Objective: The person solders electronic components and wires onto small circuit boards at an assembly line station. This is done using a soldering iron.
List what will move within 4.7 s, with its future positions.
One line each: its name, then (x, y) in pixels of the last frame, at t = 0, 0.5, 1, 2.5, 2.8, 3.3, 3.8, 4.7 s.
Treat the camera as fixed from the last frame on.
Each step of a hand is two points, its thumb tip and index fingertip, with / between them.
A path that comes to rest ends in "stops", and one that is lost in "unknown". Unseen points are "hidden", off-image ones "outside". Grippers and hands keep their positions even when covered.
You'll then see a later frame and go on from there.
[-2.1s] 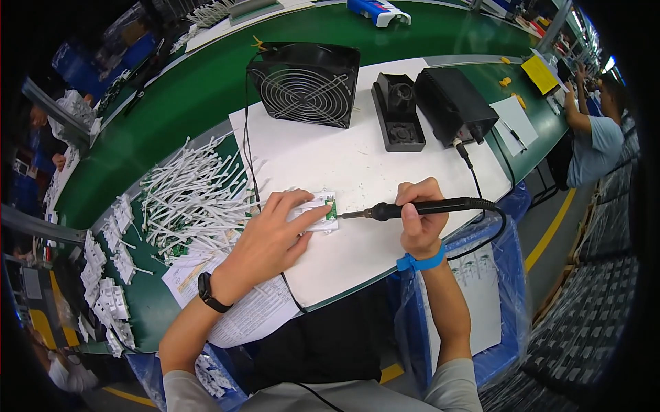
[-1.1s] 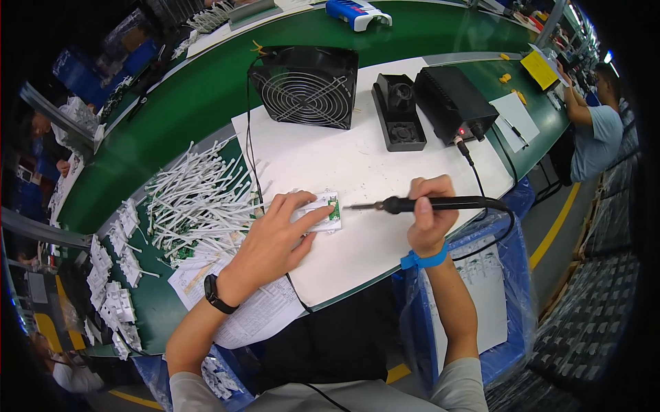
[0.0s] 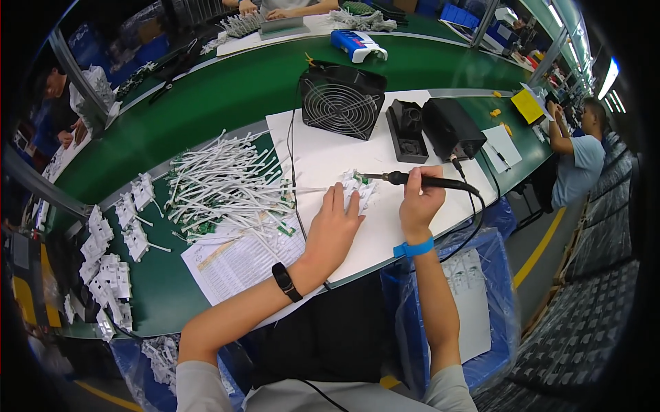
black soldering iron: (415, 180) (400, 181) (399, 183) (409, 186) (406, 188) (411, 187) (423, 115) (409, 130)
right hand: (412, 167)/(415, 173) (401, 172)/(405, 175) (401, 174)/(407, 179) (422, 175)/(422, 180) (418, 178)/(419, 184) (429, 177)/(428, 184) (441, 110)/(442, 116) (427, 147)/(424, 150)

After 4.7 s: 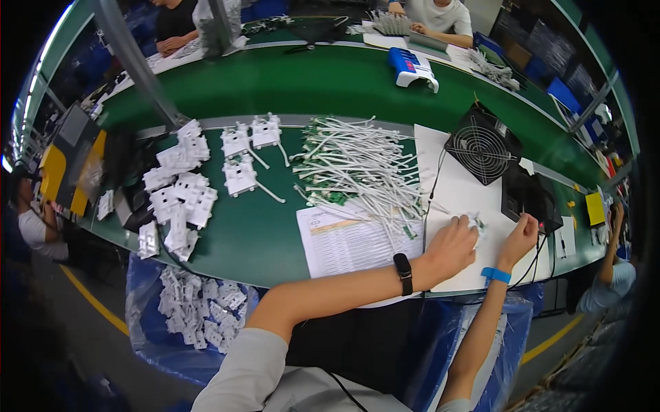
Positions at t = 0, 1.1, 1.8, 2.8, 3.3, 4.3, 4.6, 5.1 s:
black soldering iron: (531, 196) (531, 196) (531, 196) (531, 196) (531, 196) (531, 196) (534, 185) (551, 218)
white plastic housing with wired circuit board: (471, 228) (269, 162) (275, 176) stops
white plastic housing: (177, 227) (177, 227) (179, 218) (260, 206) (301, 235) (361, 227) (412, 253) (462, 238)
small green circuit board with white wire: hidden hidden hidden (377, 161) (317, 223) (375, 212) (428, 245) (469, 238)
left hand: (468, 249)/(468, 228) (286, 164)/(263, 158) (199, 220)/(168, 197) (236, 180)/(269, 169) (295, 205)/(316, 216) (376, 218)/(372, 212) (427, 249)/(421, 240) (471, 244)/(460, 231)
right hand: (524, 213)/(520, 214) (512, 209)/(506, 218) (327, 211)/(330, 204) (370, 145)/(373, 147) (315, 210)/(323, 208) (483, 217)/(489, 215) (528, 182)/(532, 181) (561, 218)/(556, 215)

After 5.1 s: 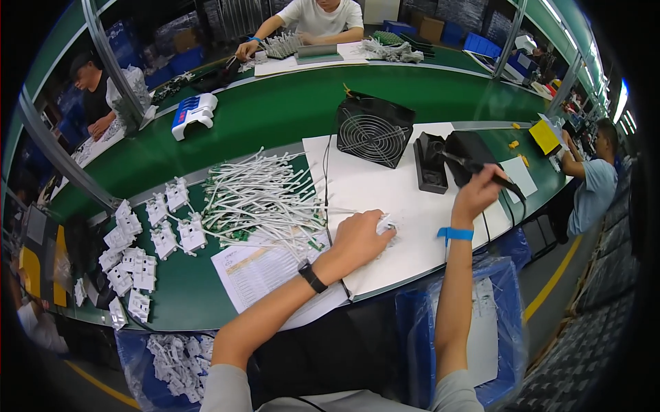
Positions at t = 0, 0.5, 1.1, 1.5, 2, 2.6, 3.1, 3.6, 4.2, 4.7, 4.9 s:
black soldering iron: (478, 170) (451, 201) (435, 210) (432, 214) (433, 214) (433, 212) (435, 216) (433, 217) (435, 216) (437, 215) (449, 210)
white plastic housing: (383, 230) (380, 225) (374, 223) (374, 222) (374, 222) (374, 222) (369, 222) (369, 222) (368, 221) (369, 220) (377, 214)
small green circuit board with white wire: (391, 227) (387, 219) (383, 218) (383, 217) (383, 218) (383, 218) (378, 219) (378, 220) (378, 219) (378, 218) (384, 208)
left hand: (394, 232)/(380, 224) (375, 245)/(384, 224) (363, 240)/(380, 224) (363, 241)/(380, 224) (363, 241)/(380, 224) (363, 241)/(380, 224) (355, 238)/(372, 220) (355, 239)/(369, 217) (354, 240)/(368, 218) (357, 238)/(368, 217) (374, 236)/(377, 218)
right hand: (491, 165)/(486, 165) (453, 192)/(455, 195) (432, 202)/(437, 203) (429, 207)/(436, 207) (429, 207)/(436, 208) (430, 205)/(436, 205) (435, 208)/(439, 208) (426, 212)/(431, 212) unknown

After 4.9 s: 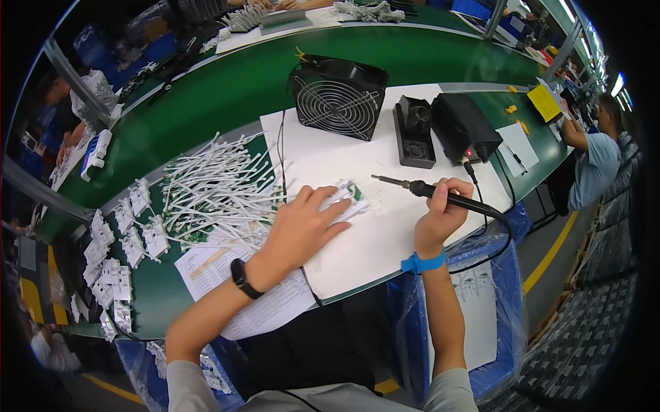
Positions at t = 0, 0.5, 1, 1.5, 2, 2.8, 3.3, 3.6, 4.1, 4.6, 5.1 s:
black soldering iron: (434, 193) (422, 188) (406, 193) (404, 192) (401, 192) (423, 188) (416, 194) (417, 192) (465, 178) (434, 116) (431, 124)
white plastic housing: (345, 200) (344, 197) (349, 195) (351, 193) (351, 192) (352, 192) (352, 192) (352, 191) (352, 193) (358, 195) (357, 191)
small green circuit board with white wire: (355, 192) (352, 184) (354, 180) (355, 180) (355, 178) (358, 179) stops
left hand: (344, 225)/(346, 204) (347, 224)/(345, 199) (358, 223)/(350, 201) (360, 223)/(350, 199) (361, 221)/(352, 198) (362, 221)/(352, 199) (361, 221)/(351, 198) (361, 221)/(351, 199) (362, 222)/(353, 198) stops
right hand: (437, 183)/(442, 182) (413, 183)/(425, 179) (402, 185)/(409, 185) (399, 184)/(407, 185) (398, 185)/(405, 185) (427, 174)/(428, 182) (419, 183)/(426, 187) (421, 179)/(426, 187) (469, 166)/(469, 171) (426, 112)/(433, 113) (437, 149)/(442, 147)

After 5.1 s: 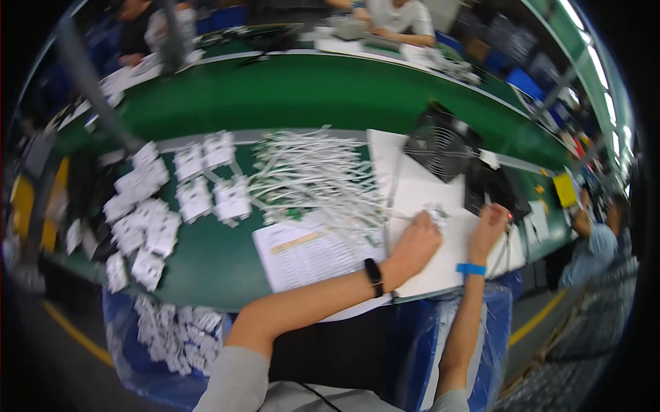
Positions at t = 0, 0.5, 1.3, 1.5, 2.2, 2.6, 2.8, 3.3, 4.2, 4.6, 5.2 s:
black soldering iron: (491, 185) (491, 185) (491, 185) (491, 185) (491, 185) (491, 185) (491, 185) (491, 185) (491, 185) (496, 183) (491, 234)
white plastic housing: (433, 220) (241, 215) (205, 235) stops
small green circuit board with white wire: (440, 213) (368, 216) (205, 217) stops
white plastic housing: (162, 233) (162, 233) (165, 224) (163, 223) (225, 218) (267, 236) (269, 240) (282, 259) (351, 242) (409, 263) (437, 240)
small green circuit board with white wire: hidden hidden hidden (299, 206) (352, 183) (285, 229) (285, 231) (300, 241) (366, 234) (420, 261) (444, 238)
left hand: (427, 242)/(426, 228) (254, 235)/(236, 221) (178, 236)/(151, 217) (176, 235)/(146, 215) (244, 229)/(229, 207) (291, 249)/(246, 209) (290, 254)/(247, 211) (300, 269)/(280, 232) (364, 237)/(357, 224) (416, 263)/(410, 245) (434, 245)/(443, 227)
right hand: (488, 207)/(492, 207) (489, 207)/(488, 207) (342, 235)/(341, 231) (308, 213)/(300, 203) (369, 174)/(361, 168) (296, 228)/(297, 217) (292, 235)/(295, 228) (298, 246)/(301, 241) (475, 200)/(472, 205) (493, 180)/(497, 180) (497, 224)/(492, 230)

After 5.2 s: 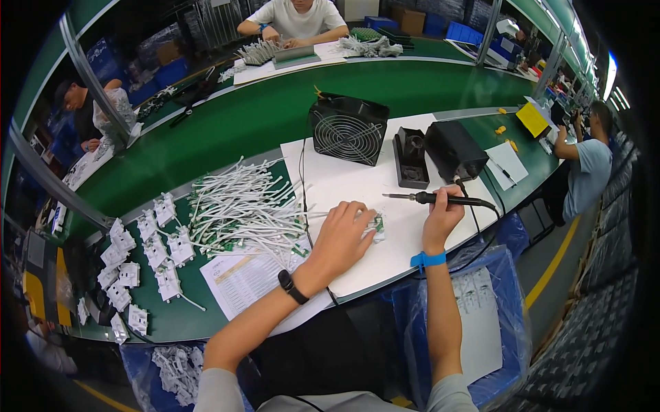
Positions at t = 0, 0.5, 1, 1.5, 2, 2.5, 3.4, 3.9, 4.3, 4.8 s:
black soldering iron: (436, 199) (431, 214) (427, 217) (426, 217) (424, 219) (426, 207) (416, 210) (415, 210) (431, 200) (429, 190)
white plastic housing: (369, 227) (366, 225) (367, 225) (366, 226) (366, 225) (357, 210) (351, 209) (351, 209) (353, 209) (365, 205)
small green circuit board with white wire: (378, 222) (376, 221) (376, 222) (377, 222) (377, 222) (366, 208) (362, 209) (363, 208) (364, 208) (372, 198)
left hand: (371, 233)/(374, 211) (364, 241)/(375, 224) (364, 242)/(374, 223) (363, 242)/(374, 224) (363, 242)/(374, 224) (354, 225)/(358, 212) (347, 225)/(354, 210) (347, 224)/(355, 209) (350, 224)/(356, 211) (364, 228)/(365, 209)
right hand: (440, 186)/(437, 194) (431, 202)/(430, 212) (426, 206)/(425, 214) (426, 207)/(426, 215) (425, 209)/(424, 218) (424, 198)/(427, 204) (410, 203)/(411, 209) (410, 203)/(411, 209) (428, 192)/(430, 198) (416, 190)/(428, 184)

